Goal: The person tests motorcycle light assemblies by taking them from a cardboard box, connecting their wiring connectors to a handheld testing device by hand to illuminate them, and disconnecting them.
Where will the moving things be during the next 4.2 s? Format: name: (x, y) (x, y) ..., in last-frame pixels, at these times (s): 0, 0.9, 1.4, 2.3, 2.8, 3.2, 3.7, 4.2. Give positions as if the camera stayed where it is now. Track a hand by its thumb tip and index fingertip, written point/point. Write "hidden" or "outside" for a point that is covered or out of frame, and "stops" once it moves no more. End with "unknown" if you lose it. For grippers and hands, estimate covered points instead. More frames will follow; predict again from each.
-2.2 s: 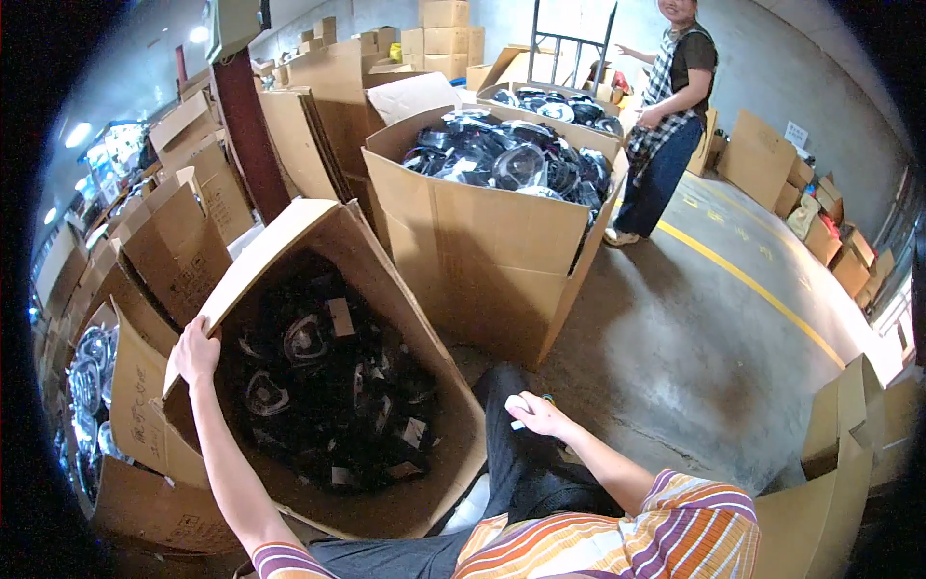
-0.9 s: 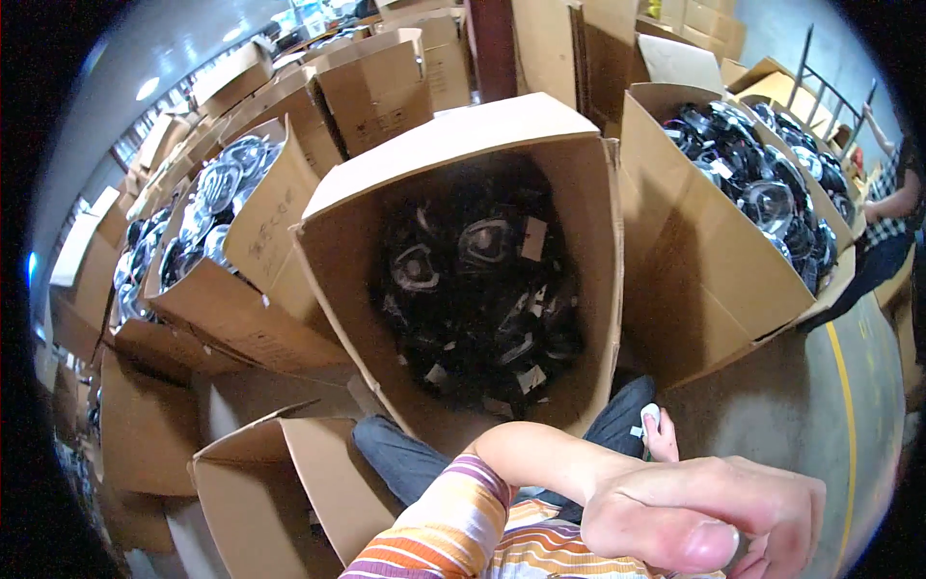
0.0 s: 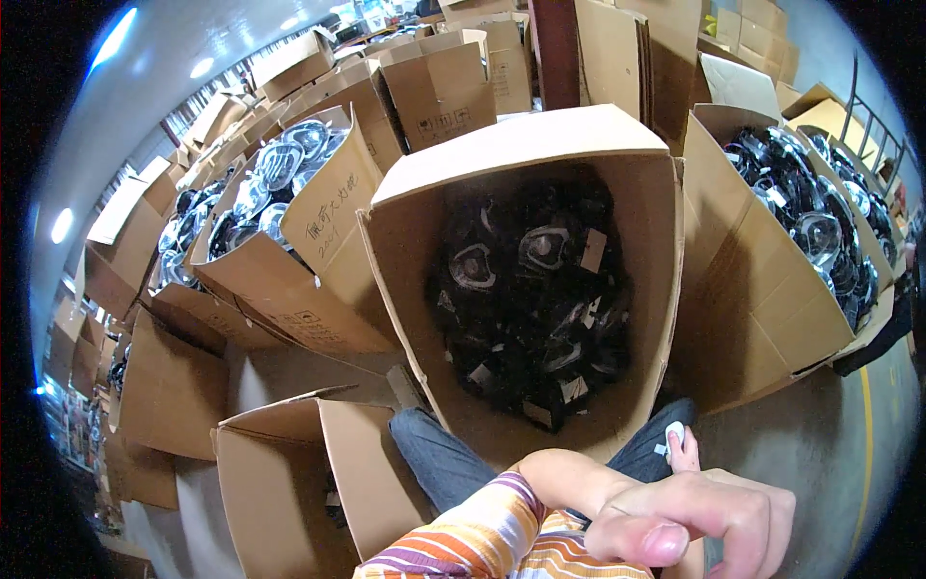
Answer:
large open cardboard box of dark light assemblies: (527, 282) (527, 282) (527, 282) (540, 298) (550, 304) (537, 278) (534, 279) (530, 385)
white handheld tester with wires: (674, 434) (655, 429) (648, 431) (658, 435) (664, 442) (670, 436) (673, 436) hidden
left hand: (647, 543)/outside (664, 437)/(730, 520) (630, 365)/(645, 370) (459, 200)/(464, 180) (474, 236)/(483, 211) (475, 187)/(478, 170) (486, 188)/(490, 166) (551, 471)/(592, 438)
right hand: (671, 434)/(671, 436) (651, 430)/(653, 430) (642, 431)/(644, 428) (653, 437)/(656, 440) (660, 443)/(662, 444) (665, 441)/(669, 433) (666, 449)/(672, 433) (660, 452)/(668, 431)

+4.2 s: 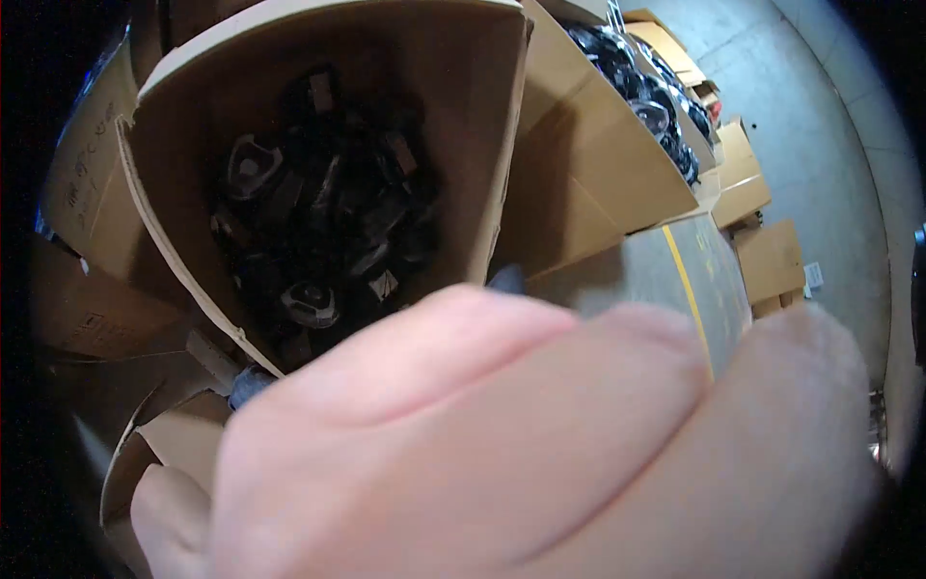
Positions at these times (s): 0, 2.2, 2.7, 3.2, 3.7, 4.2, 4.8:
black light assembly with metal plate and white connector: hidden (356, 317) (442, 316) (436, 337) (446, 337) (440, 345) (433, 349)
left hand: (670, 442)/(662, 361) (370, 340)/(367, 341) (473, 345)/(473, 337) (483, 361)/(489, 349) (493, 368)/(494, 371) (501, 374)/(497, 382) (506, 380)/(500, 383)
right hand: (522, 336)/(521, 312) (536, 348)/(529, 329) (523, 348)/(512, 326) (530, 343)/(519, 318) (535, 350)/(519, 328) (530, 372)/(513, 350) (530, 345)/(519, 342)

